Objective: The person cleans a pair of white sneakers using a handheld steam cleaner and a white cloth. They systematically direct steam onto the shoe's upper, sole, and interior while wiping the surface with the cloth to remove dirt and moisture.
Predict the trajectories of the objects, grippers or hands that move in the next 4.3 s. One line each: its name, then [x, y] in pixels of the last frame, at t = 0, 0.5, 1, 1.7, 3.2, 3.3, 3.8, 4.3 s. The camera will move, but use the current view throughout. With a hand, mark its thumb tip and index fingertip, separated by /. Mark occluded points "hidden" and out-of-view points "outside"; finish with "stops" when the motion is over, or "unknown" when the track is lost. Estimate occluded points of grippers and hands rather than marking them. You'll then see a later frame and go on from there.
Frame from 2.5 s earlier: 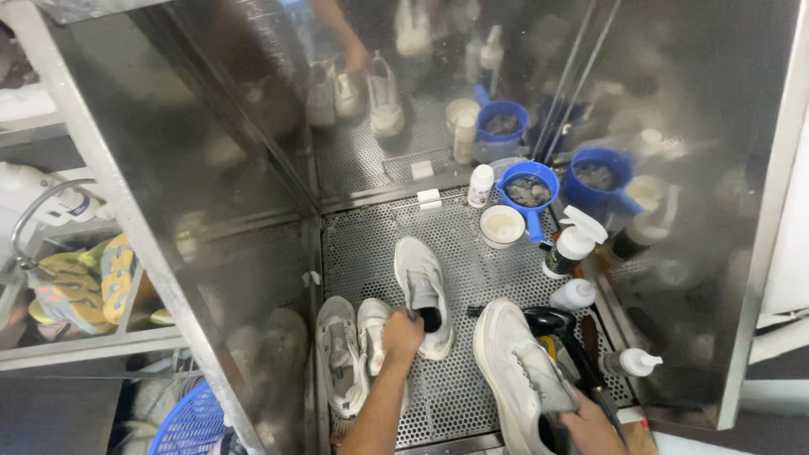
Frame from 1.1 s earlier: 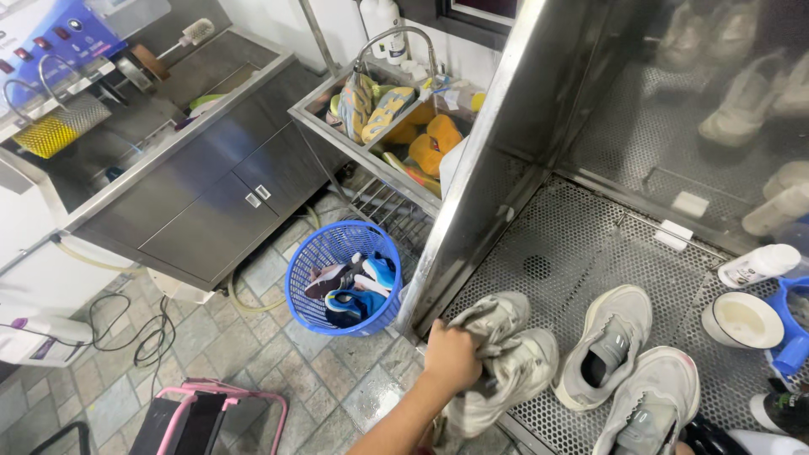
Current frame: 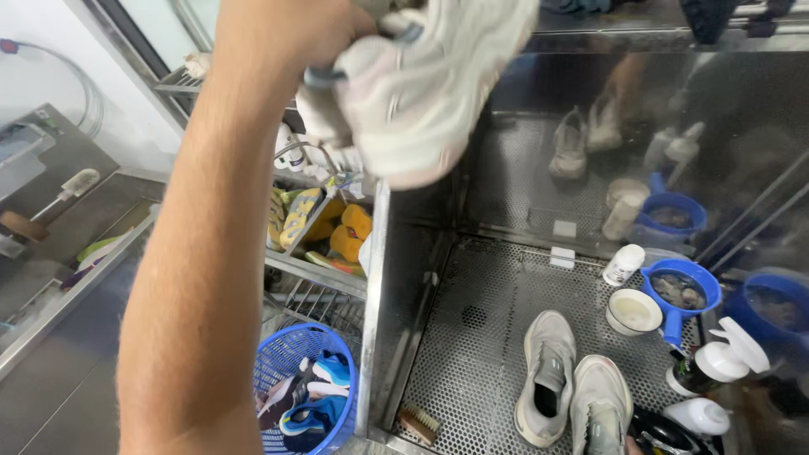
pair of chunky white sneakers: [417, 82] [461, 4] [482, 30] hidden hidden hidden hidden hidden
white mesh sneaker: [546, 377] [546, 377] [546, 377] [468, 359] [476, 351] stops
white mesh sneaker: [600, 407] [603, 411] [604, 449] [575, 431] [538, 340] [540, 342] [551, 337] [548, 336]
black steam cleaner gun: [664, 432] [664, 432] [664, 432] [664, 432] outside outside outside outside
left hand: [377, 32]/[354, 18] outside [454, 2]/outside [442, 377]/[439, 373] [532, 365]/[525, 378] [538, 358]/[533, 376] [541, 350]/[551, 365] [539, 347]/[545, 364]
right hand: [602, 448]/[627, 407] [604, 454]/[632, 415] outside/[636, 451] outside/[593, 450] outside outside outside outside

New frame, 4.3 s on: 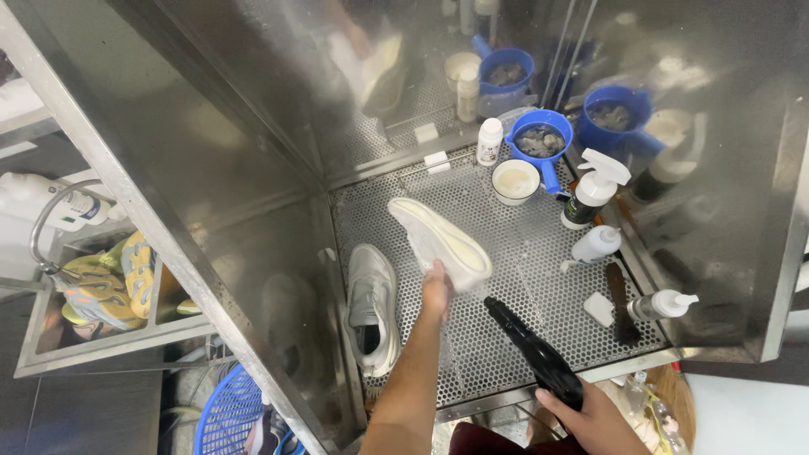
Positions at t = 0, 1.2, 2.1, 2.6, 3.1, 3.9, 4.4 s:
white mesh sneaker: [439, 245] [435, 243] [447, 255] [447, 254] [448, 253] [446, 257] [439, 262]
black steam cleaner gun: [542, 360] [572, 366] [573, 380] [562, 379] [556, 372] [537, 358] [556, 359]
left hand: [436, 260]/[448, 270] [438, 260]/[450, 260] [444, 274]/[456, 275] [447, 272]/[459, 275] [424, 272]/[450, 276] [418, 277]/[458, 282] [451, 300]/[435, 275]
right hand: [540, 393]/[549, 393] [566, 412]/[577, 397] [574, 417]/[588, 403] [559, 416]/[578, 430] [549, 408]/[564, 420] [536, 392]/[559, 411] [577, 401]/[574, 393]

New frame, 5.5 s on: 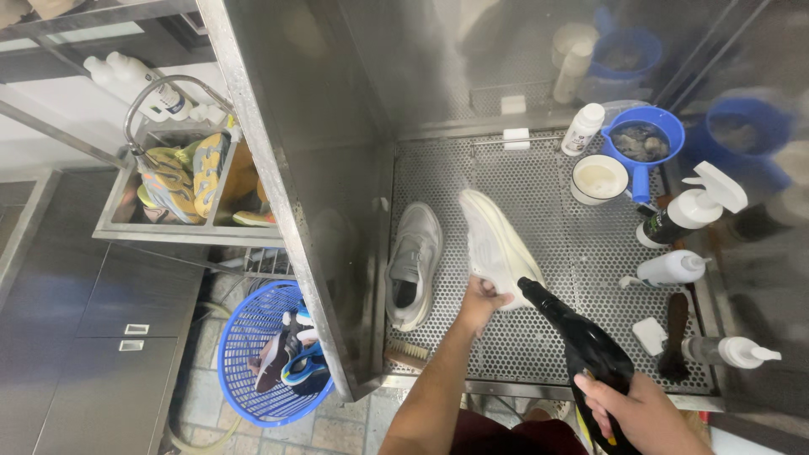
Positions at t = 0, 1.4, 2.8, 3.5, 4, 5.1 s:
white mesh sneaker: [499, 249] [493, 262] [496, 257] [500, 261] [503, 260] [525, 276]
black steam cleaner gun: [587, 346] [590, 338] [632, 333] [631, 331] [644, 326] [664, 354]
left hand: [510, 298]/[494, 267] [499, 288]/[482, 264] [495, 280]/[496, 240] [501, 283]/[500, 241] [504, 284]/[503, 243] [522, 266]/[530, 272]
right hand: [577, 380]/[602, 408] [579, 366]/[583, 373] [624, 366]/[643, 391] [623, 362]/[645, 392] [635, 361]/[654, 387] [652, 387]/[663, 411]

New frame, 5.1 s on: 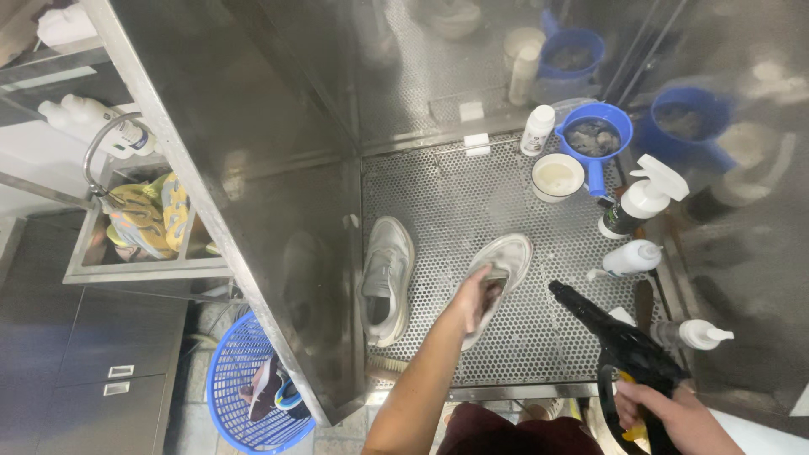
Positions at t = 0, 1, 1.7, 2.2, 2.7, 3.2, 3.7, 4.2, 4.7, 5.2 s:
white mesh sneaker: [496, 281] [491, 277] [493, 276] [494, 279] [496, 279] [495, 278] [494, 277] [494, 277] [496, 278] [481, 260]
black steam cleaner gun: [626, 346] [617, 353] [601, 343] [601, 344] [612, 345] [618, 353] [621, 346] [632, 331] [630, 325] [632, 354]
left hand: [491, 271]/[501, 276] [488, 262]/[498, 259] [461, 255]/[495, 251] [464, 256]/[499, 253] [463, 253]/[500, 251] [462, 253]/[496, 254] [463, 252]/[495, 253] [463, 253]/[498, 253] [463, 254]/[499, 254] [512, 269]/[509, 260]
right hand: [617, 379]/[629, 402] [604, 385]/[618, 406] [590, 376]/[607, 397] [590, 375]/[612, 403] [596, 371]/[623, 405] [603, 379]/[627, 408] [609, 371]/[633, 400] [618, 360]/[633, 378] [615, 352]/[631, 371] [623, 387]/[629, 394]

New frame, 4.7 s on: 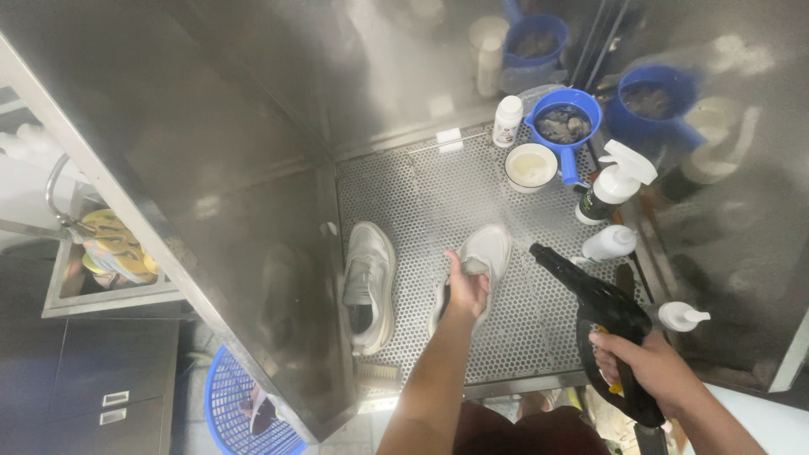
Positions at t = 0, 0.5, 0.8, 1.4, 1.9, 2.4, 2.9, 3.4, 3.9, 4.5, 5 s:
white mesh sneaker: [478, 272] [460, 256] [454, 254] [456, 253] [457, 255] [458, 257] [457, 253] [459, 251] [459, 252] [462, 256] [453, 237]
black steam cleaner gun: [607, 308] [613, 336] [615, 340] [606, 350] [574, 344] [587, 341] [550, 335] [529, 338] [511, 337] [615, 369] [576, 372]
left hand: [442, 251]/[479, 247] [491, 262]/[488, 253] [490, 303]/[472, 267] [442, 258]/[443, 251] [445, 261]/[445, 255] [445, 264]/[446, 255] [447, 269]/[445, 258] [447, 276]/[447, 263] [446, 279]/[447, 263] [440, 253]/[428, 225] [445, 243]/[430, 232]
right hand: [594, 337]/[611, 354] [606, 371]/[613, 376] [605, 372]/[612, 378] [600, 386]/[617, 393] [577, 386]/[590, 383] [585, 382]/[604, 377] [559, 383]/[572, 386] [536, 383]/[549, 383] [520, 381]/[537, 388] [608, 407]/[619, 406] [570, 411]/[584, 408]

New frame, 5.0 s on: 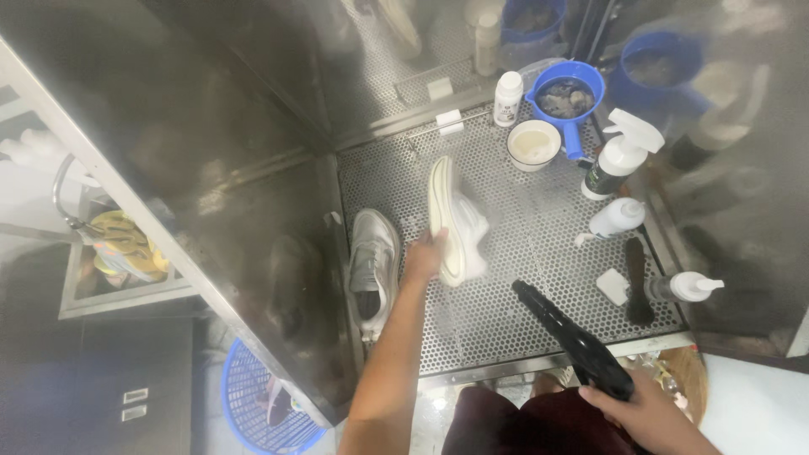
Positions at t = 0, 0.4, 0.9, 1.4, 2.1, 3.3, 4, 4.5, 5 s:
white mesh sneaker: [455, 224] [454, 223] [455, 223] [454, 224] [447, 252] [480, 290] [483, 224] stops
black steam cleaner gun: [584, 351] [586, 351] [582, 345] [583, 322] [616, 334] [617, 350] [600, 349] [606, 354] [604, 347]
left hand: [447, 230]/[432, 220] [446, 229]/[430, 223] [446, 231]/[432, 224] [445, 230]/[432, 224] [432, 276]/[448, 267] [479, 291]/[497, 281] [477, 226]/[466, 224] [469, 207]/[480, 203] [465, 199]/[482, 200]
right hand: [579, 390]/[593, 387] [582, 381]/[597, 382] [578, 377]/[593, 388] [573, 356]/[585, 364] [605, 366]/[612, 369] [606, 385]/[615, 387] [594, 385]/[603, 380] [602, 392]/[617, 394] [594, 382]/[608, 387]

